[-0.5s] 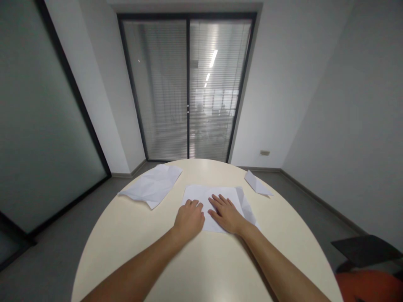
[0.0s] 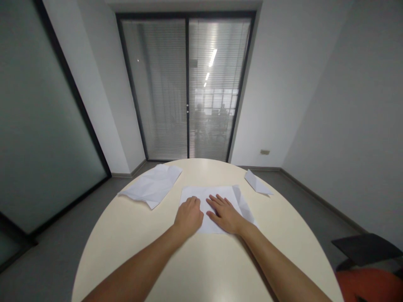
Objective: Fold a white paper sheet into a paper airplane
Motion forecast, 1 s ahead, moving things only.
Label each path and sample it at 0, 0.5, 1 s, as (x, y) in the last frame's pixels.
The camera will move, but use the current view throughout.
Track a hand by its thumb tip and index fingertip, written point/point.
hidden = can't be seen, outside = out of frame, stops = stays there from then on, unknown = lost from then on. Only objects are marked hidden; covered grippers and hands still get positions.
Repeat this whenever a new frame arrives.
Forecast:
left hand: (198, 210)/(199, 205) (202, 212)/(203, 200) (204, 211)/(201, 196)
right hand: (208, 213)/(207, 200) (208, 213)/(207, 199) (219, 202)/(225, 193)

